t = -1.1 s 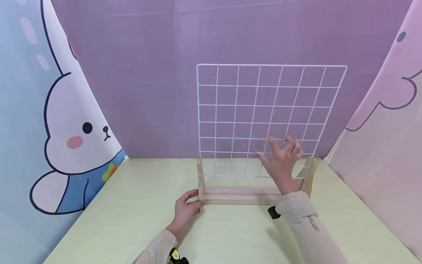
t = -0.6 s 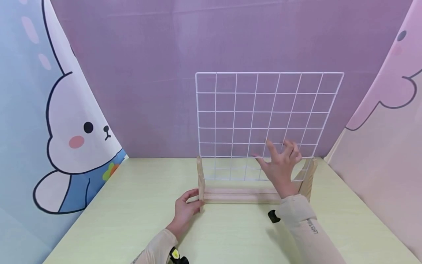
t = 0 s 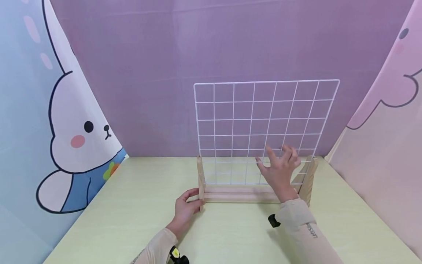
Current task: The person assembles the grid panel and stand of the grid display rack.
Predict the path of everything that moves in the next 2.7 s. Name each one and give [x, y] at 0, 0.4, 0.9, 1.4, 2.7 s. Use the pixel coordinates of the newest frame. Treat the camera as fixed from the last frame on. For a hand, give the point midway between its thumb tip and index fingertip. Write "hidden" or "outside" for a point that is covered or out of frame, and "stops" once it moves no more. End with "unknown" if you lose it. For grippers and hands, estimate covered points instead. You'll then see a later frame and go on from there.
white wire grid panel: [260, 136] [260, 139] [260, 144] [260, 148] [261, 148]
right hand: [261, 153] [262, 156] [261, 160] [261, 164] [261, 165]

